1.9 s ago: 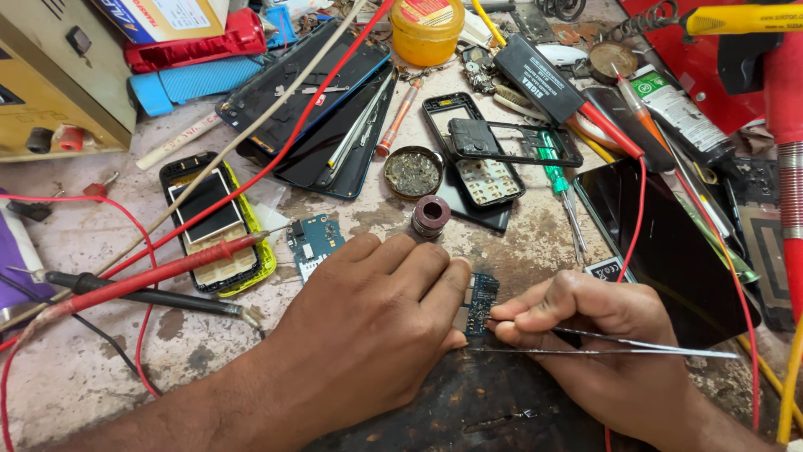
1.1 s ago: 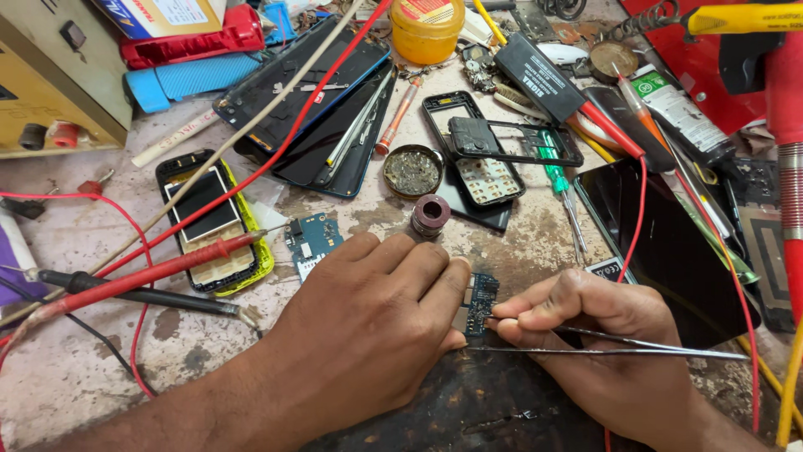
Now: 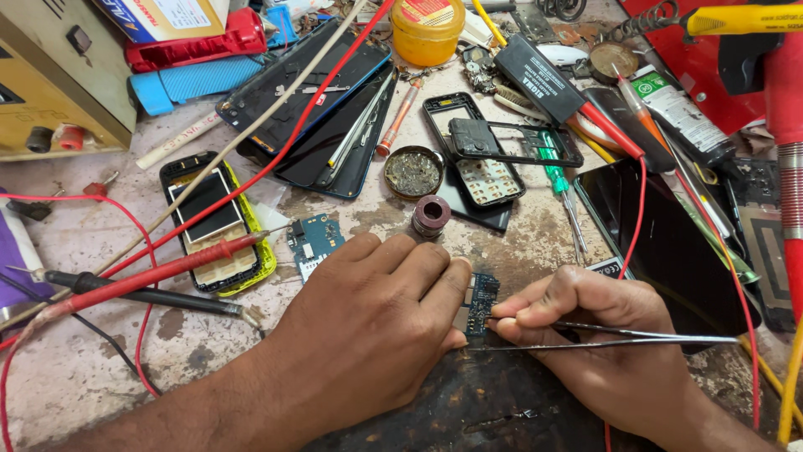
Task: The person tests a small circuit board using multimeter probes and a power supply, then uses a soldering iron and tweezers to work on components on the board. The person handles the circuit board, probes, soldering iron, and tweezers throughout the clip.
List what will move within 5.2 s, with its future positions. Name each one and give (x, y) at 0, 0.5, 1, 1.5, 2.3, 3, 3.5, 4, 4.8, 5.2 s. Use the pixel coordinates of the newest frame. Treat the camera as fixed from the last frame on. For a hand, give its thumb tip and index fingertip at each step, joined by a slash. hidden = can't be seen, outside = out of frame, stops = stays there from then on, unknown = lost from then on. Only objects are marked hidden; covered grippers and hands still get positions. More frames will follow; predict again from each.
blue phone circuit board: (478, 304) (478, 302) (479, 302) (480, 301) (481, 301) (461, 291) (467, 290) (512, 314) (488, 221) (484, 238)
metal tweezers: (609, 338) (606, 334) (605, 333) (603, 331) (599, 331) (618, 246) (565, 253) (565, 296) stops
left hand: (457, 344)/(458, 271) (458, 343)/(456, 275) (460, 342)/(458, 271) (460, 342)/(455, 275) (462, 342)/(456, 273) (459, 333)/(447, 265) (466, 336)/(459, 250) (485, 344)/(530, 253) (489, 314)/(495, 220) (478, 312)/(485, 225)
right hand: (517, 339)/(533, 330) (514, 339)/(532, 327) (510, 335)/(525, 323) (510, 336)/(525, 322) (507, 335)/(521, 323) (575, 284)/(586, 211) (560, 313)/(542, 257) (553, 296)/(522, 247) (529, 317)/(524, 258) (498, 340)/(508, 278)

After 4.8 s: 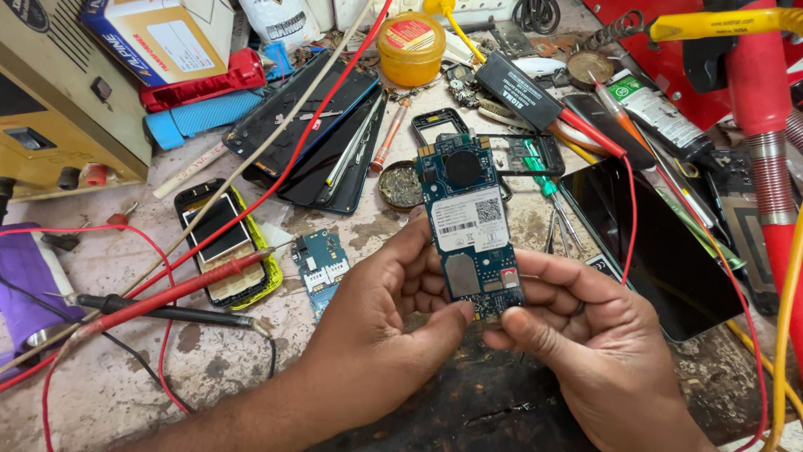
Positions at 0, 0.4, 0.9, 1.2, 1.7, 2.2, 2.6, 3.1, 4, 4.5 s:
blue phone circuit board: (469, 229) (464, 243) (478, 295) (478, 296) (471, 306) stops
red test probe: (591, 133) (591, 133) (596, 126) (601, 117) hidden hidden hidden (661, 71) (619, 255) (587, 394)
orange test probe: (620, 118) (620, 118) (620, 118) (620, 118) (620, 118) (632, 129) (618, 107) (642, 84) (339, 295) (375, 333)
left hand: (473, 315)/(476, 228) (463, 313)/(468, 233) (486, 355)/(468, 228) (500, 359)/(464, 243) (449, 276)/(442, 264) (445, 277)/(440, 256) (443, 279)/(438, 256) (441, 277)/(443, 246) (427, 281)/(428, 271) (422, 353)/(425, 343)
right hand: (516, 317)/(509, 262) (489, 341)/(497, 282) (608, 144)/(625, 111) (631, 139)/(639, 112) (658, 164)/(642, 141) (660, 145)/(647, 118) (638, 142)/(631, 122) (661, 120)/(655, 104) (781, 317)/(794, 270) (535, 393)/(520, 369)

